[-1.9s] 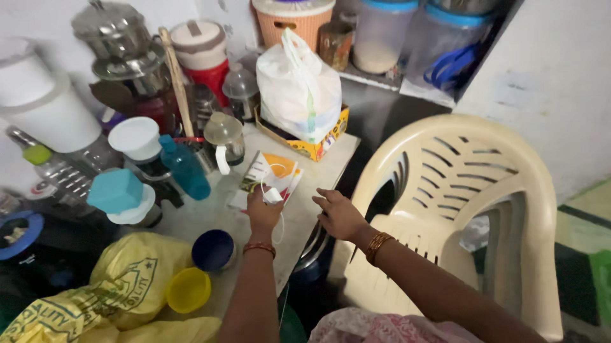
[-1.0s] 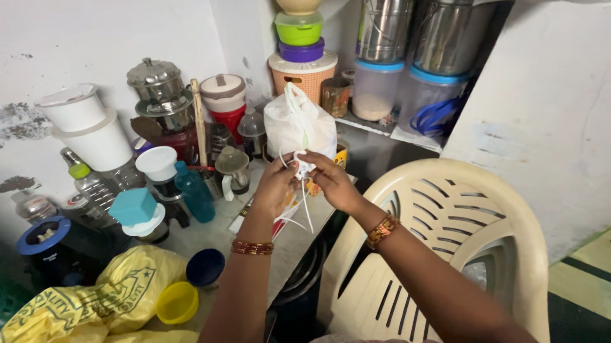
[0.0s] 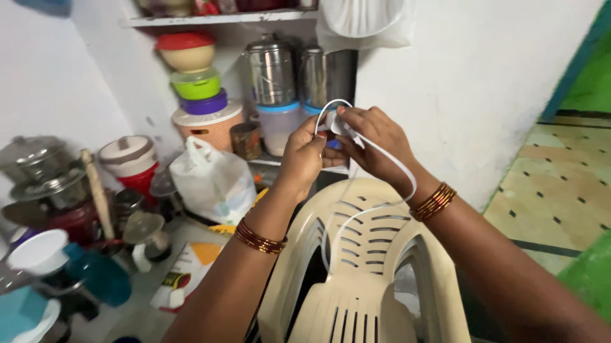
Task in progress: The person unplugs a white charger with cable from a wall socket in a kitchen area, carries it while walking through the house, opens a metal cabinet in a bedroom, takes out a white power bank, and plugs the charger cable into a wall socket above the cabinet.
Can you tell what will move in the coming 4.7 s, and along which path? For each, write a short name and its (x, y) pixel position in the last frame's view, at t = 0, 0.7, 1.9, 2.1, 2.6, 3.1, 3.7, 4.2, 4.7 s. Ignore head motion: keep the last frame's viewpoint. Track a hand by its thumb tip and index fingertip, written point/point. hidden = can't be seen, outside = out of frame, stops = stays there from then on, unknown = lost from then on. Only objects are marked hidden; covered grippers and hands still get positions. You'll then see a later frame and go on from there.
white charger with cable: (338, 124) (411, 22) outside outside outside outside outside outside (428, 59)
left hand: (324, 135)/(337, 120) (372, 38)/(382, 27) outside outside outside outside outside outside (371, 14)/(374, 2)
right hand: (340, 138)/(341, 110) (409, 35)/(409, 6) outside outside outside outside outside outside (403, 8)/outside

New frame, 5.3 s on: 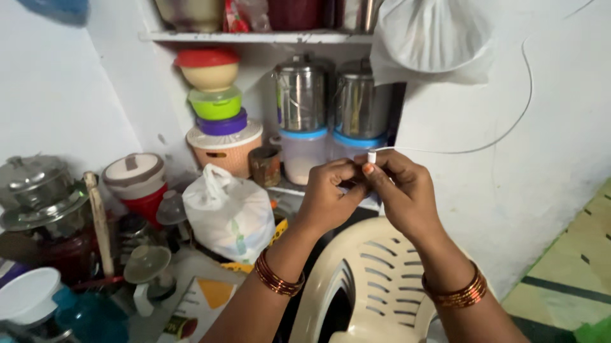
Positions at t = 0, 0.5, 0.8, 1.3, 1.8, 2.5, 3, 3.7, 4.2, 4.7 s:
white charger with cable: (492, 144) (379, 204) (350, 229) (345, 230) (355, 214) (405, 186) (466, 177) (493, 166) (506, 170) (511, 170)
white earbuds case: hidden outside outside hidden hidden (289, 216) (337, 222) (370, 235) (379, 236) (377, 234)
left hand: (371, 179)/(374, 176) (290, 239)/(287, 238) (242, 279)/(239, 276) outside/(194, 334) outside/(186, 337) (314, 201)/(318, 193) (352, 197)/(368, 190) (377, 203)/(394, 199) (377, 234)/(398, 189) (382, 236)/(398, 186)
right hand: (368, 168)/(360, 164) (312, 251)/(321, 256) (298, 270)/(304, 270) (295, 268)/(303, 267) (302, 267)/(312, 268) (344, 224)/(343, 227) (393, 224)/(384, 218) (404, 239)/(397, 238) (416, 245)/(406, 240) (418, 246)/(411, 245)

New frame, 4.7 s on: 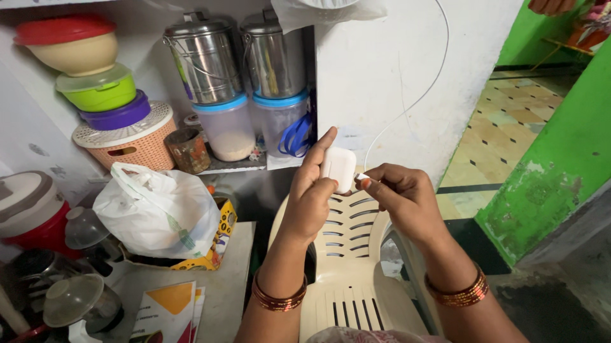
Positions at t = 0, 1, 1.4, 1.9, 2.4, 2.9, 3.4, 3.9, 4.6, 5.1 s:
white charger with cable: (428, 90) (426, 92) (434, 70) outside outside outside outside outside (455, 33) (441, 71)
white earbuds case: (338, 170) (344, 163) (350, 128) (389, 37) (404, 30) (417, 19) (420, 14) (414, 31) (406, 85) (384, 157)
left hand: (332, 181)/(336, 130) (334, 179)/(343, 129) (343, 146)/(333, 96) (369, 65)/(360, 16) (378, 66)/(370, 15) (385, 60)/(374, 11) (389, 54)/(376, 5) (386, 68)/(369, 19) (389, 110)/(366, 64) (374, 182)/(358, 130)
right hand: (366, 182)/(359, 183) (357, 180)/(356, 185) (375, 146)/(377, 129) (434, 8)/outside outside outside outside outside (384, 127)/(392, 62) (375, 186)/(376, 131)

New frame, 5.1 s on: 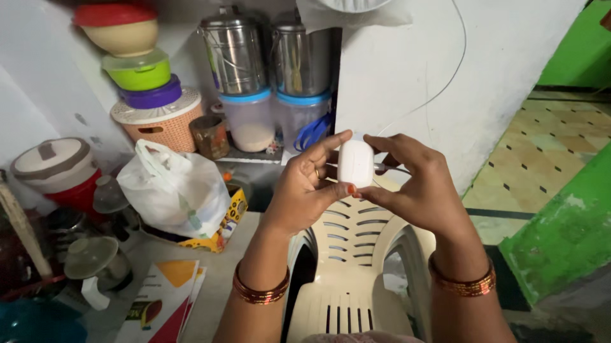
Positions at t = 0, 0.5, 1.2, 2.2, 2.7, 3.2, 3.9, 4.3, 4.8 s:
white charger with cable: (447, 84) (430, 102) (413, 103) (414, 107) (417, 107) (417, 104) (396, 126) stops
white earbuds case: (356, 165) (350, 182) (330, 193) (325, 175) (319, 161) stops
left hand: (357, 190)/(351, 135) (354, 207)/(349, 155) (334, 211)/(331, 175) (290, 233)/(283, 216) (281, 234)/(275, 223) (275, 233)/(268, 224) (289, 218)/(284, 209) (282, 229)/(271, 208) (280, 242)/(274, 221)
right hand: (358, 193)/(366, 138) (353, 211)/(357, 155) (332, 214)/(333, 177) (321, 186)/(330, 169) (312, 166)/(327, 160) (313, 164)/(327, 161) (329, 203)/(331, 200) (355, 222)/(354, 212) (377, 250)/(377, 232)

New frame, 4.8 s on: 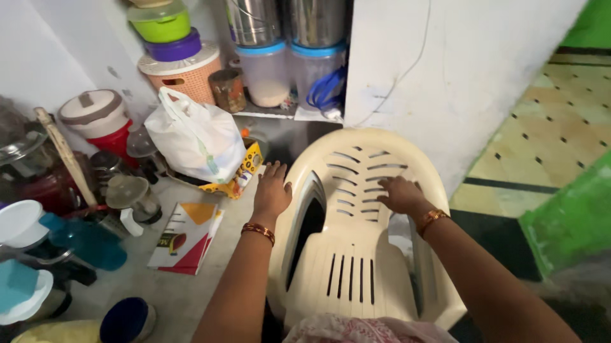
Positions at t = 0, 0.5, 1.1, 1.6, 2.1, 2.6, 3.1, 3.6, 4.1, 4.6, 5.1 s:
left hand: (289, 184)/(284, 165) (300, 211)/(294, 189) (369, 234)/(366, 208) (506, 285)/(508, 261) (592, 323)/(600, 295) outside (608, 212)/outside outside outside outside (587, 90)/(583, 75)
right hand: (380, 198)/(382, 182) (401, 223)/(407, 209) (487, 262)/(494, 251) outside outside outside outside outside outside outside outside

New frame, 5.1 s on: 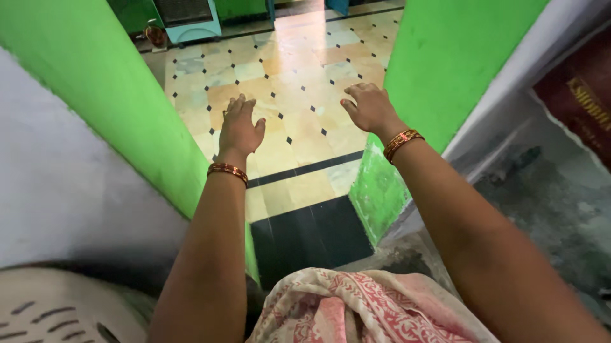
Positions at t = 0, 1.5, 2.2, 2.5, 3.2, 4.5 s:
left hand: (262, 120)/(252, 100) (258, 78)/(247, 67) (249, 57)/(238, 46) (236, 51)/(225, 40) (228, 41)/(221, 33) (237, 12)/(231, 4)
right hand: (344, 100)/(348, 90) (311, 58)/(313, 57) (291, 46)/(289, 38) (277, 40)/(278, 32) (268, 27)/(267, 24) (272, 5)/(272, 1)

